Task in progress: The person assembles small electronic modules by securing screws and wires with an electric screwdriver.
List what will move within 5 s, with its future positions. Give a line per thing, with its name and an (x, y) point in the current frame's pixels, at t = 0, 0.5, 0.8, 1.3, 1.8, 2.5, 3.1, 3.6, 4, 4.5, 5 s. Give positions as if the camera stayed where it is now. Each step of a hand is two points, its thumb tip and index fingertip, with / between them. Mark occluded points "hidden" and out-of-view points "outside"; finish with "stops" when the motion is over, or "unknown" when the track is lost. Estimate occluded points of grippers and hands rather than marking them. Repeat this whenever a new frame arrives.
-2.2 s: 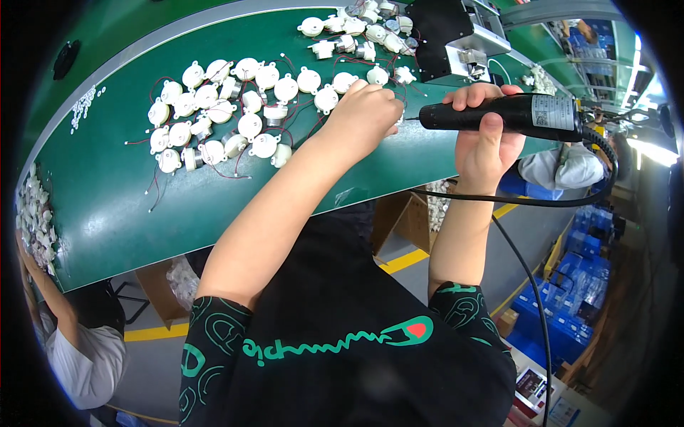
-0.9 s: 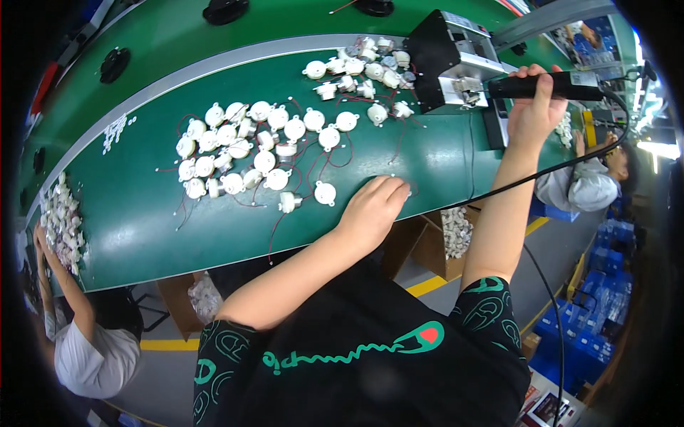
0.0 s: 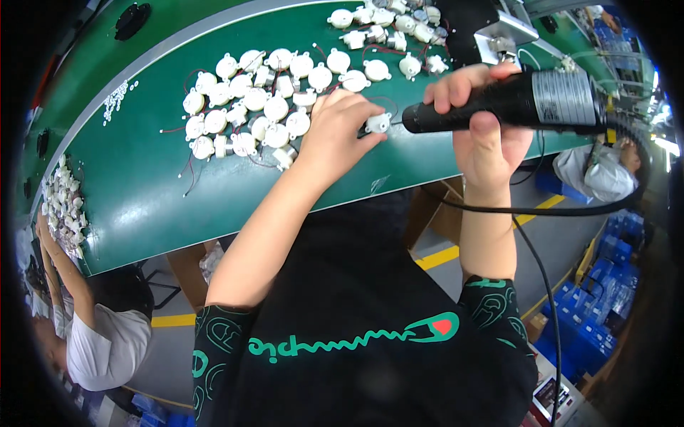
black electric screwdriver: (508, 105) (480, 98) (482, 99) (498, 110) (585, 64) (578, 63) (519, 110) (482, 112) (467, 111) (577, 103) (568, 67)
white round wired module: (378, 124) (382, 124) (382, 125) (385, 126) (384, 126) (379, 126) (381, 124) (384, 126) (384, 125) (356, 120) (325, 115)
white round wired module: (410, 66) (410, 66) (410, 66) (410, 66) (410, 66) (410, 66) (410, 66) (410, 66) (410, 66) (410, 66) (414, 98)
left hand: (379, 137)/(378, 115) (380, 138)/(382, 115) (383, 137)/(382, 114) (382, 139)/(381, 117) (385, 140)/(385, 117) (380, 140)/(380, 118) (382, 138)/(381, 116) (384, 138)/(382, 118) (384, 138)/(382, 115) (358, 139)/(366, 117) (406, 77)/(409, 64)
right hand: (476, 122)/(492, 67) (440, 115)/(459, 64) (455, 113)/(470, 59) (498, 126)/(504, 59) (617, 75)/(611, 54) (575, 49)/(583, 50) (508, 118)/(519, 73) (467, 120)/(483, 75) (438, 123)/(461, 78) (582, 99)/(587, 85) (564, 58)/(570, 53)

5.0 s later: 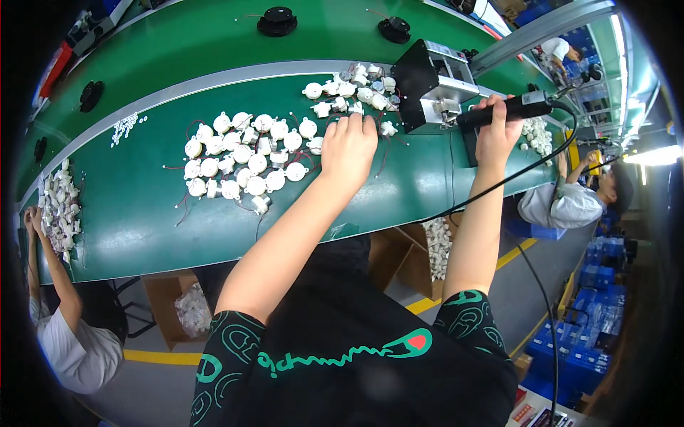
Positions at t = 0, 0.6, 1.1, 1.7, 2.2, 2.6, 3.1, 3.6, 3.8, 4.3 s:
black electric screwdriver: (504, 111) (472, 177) (441, 166) (452, 163) (481, 117) (466, 152) (469, 158) (519, 112) (506, 109) (473, 142)
white round wired module: (370, 156) (371, 188) (370, 187) (371, 190) (344, 175) (344, 175) hidden hidden hidden hidden
white round wired module: (388, 129) (388, 129) (388, 129) (388, 129) (388, 129) (388, 129) (388, 129) (388, 129) (391, 136) (397, 150)
left hand: (364, 139)/(366, 128) (367, 196)/(374, 177) (369, 198)/(372, 179) (365, 199)/(370, 185) (309, 202)/(315, 183) (388, 205)/(401, 182) (352, 180)/(336, 137) (389, 144)/(393, 116) (392, 148)/(393, 132) (397, 166)/(401, 147)
right hand: (499, 103)/(507, 97) (468, 189)/(476, 152) (424, 175)/(436, 143) (435, 165)/(455, 122) (472, 98)/(480, 91) (451, 133)/(461, 126) (448, 147)/(458, 145) (519, 96)/(521, 95) (502, 94)/(504, 93) (461, 134)/(467, 130)

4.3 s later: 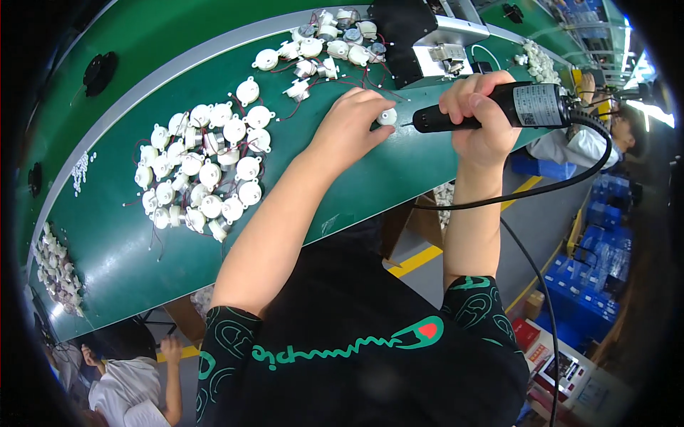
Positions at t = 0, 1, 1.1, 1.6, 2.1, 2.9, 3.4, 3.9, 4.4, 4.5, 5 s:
black electric screwdriver: (492, 110) (461, 94) (459, 96) (544, 81) (526, 68) (428, 85) (408, 72) (442, 46) (524, 61) (524, 66) (446, 83)
white round wired module: (387, 116) (389, 119) (390, 119) (366, 144) (338, 174) stops
white round wired module: (298, 91) (298, 91) (298, 91) (298, 91) (317, 88) (336, 125) (335, 126) (326, 120) hidden hidden hidden
white round wired module: hidden hidden hidden hidden (319, 77) (319, 77) (319, 77) (319, 77) (322, 65) (324, 73) (336, 113)
left hand: (389, 131)/(392, 107) (396, 133)/(393, 112) (398, 132)/(393, 113) (359, 140)/(359, 121) (324, 101)/(322, 94) (350, 136)/(339, 111) (353, 136)/(342, 110) (337, 127)/(333, 105) (335, 77)/(329, 69) (340, 91)/(334, 84) (342, 121)/(334, 97)
right hand: (473, 98)/(482, 92) (442, 83)/(446, 76) (437, 87)/(442, 79) (543, 64)/(541, 35) (517, 48)/(525, 49) (400, 73)/(411, 62) (379, 60)/(391, 51) (417, 36)/outside (516, 40)/(524, 39) (515, 47)/(524, 46) (416, 71)/(433, 61)

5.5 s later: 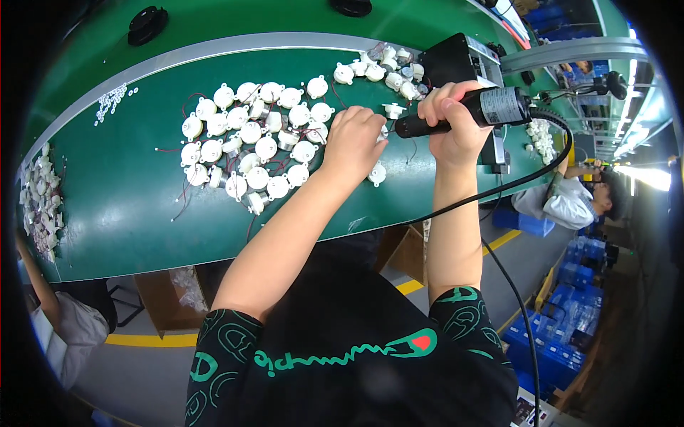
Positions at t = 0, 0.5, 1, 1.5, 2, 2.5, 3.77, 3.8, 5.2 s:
black electric screwdriver: (464, 114) (484, 112) (532, 120) (492, 124) (477, 110) (472, 101) (473, 115) (470, 114) (542, 140)
white round wired module: (393, 110) (393, 110) (401, 128) (399, 134) (397, 133) (398, 131) (380, 145) (380, 145) hidden
white round wired module: (343, 74) (343, 74) (343, 74) (343, 74) (343, 74) (343, 74) (358, 133) (358, 134) hidden
left hand: (383, 142)/(383, 124) (373, 147)/(376, 124) (389, 130)/(387, 121) (392, 141)/(391, 126) (392, 140)/(391, 126) (393, 140)/(390, 126) (355, 148)/(359, 126) (356, 146)/(359, 126) (405, 176)/(411, 138)
right hand: (445, 101)/(456, 97) (468, 98)/(475, 76) (529, 105)/(534, 107) (472, 106)/(483, 106) (457, 96)/(465, 94) (445, 91)/(453, 82) (452, 101)/(463, 95) (444, 99)/(455, 92) (543, 124)/(549, 123)

